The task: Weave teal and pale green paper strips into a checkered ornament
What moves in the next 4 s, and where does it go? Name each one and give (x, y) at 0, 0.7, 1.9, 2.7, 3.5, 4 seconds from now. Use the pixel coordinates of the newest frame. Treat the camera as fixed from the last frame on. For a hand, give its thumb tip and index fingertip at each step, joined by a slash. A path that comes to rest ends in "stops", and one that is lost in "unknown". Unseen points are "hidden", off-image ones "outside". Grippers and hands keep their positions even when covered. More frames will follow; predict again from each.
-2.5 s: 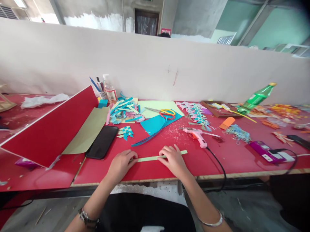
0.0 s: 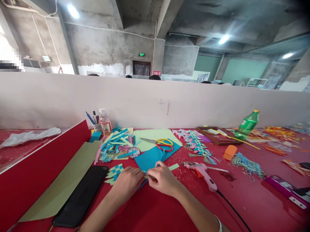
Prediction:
pale green paper strip: (145, 175) (144, 181) (141, 185) (141, 180) (135, 162) (127, 185)
left hand: (144, 177)/(143, 181) (142, 181)/(137, 186) (133, 184)/(128, 195) (134, 177)/(133, 181) (131, 167)/(131, 170) (145, 179)/(141, 191)
right hand: (151, 175)/(150, 181) (150, 179)/(150, 184) (143, 183)/(141, 177) (145, 176)/(149, 183) (154, 165)/(153, 172) (147, 181)/(146, 185)

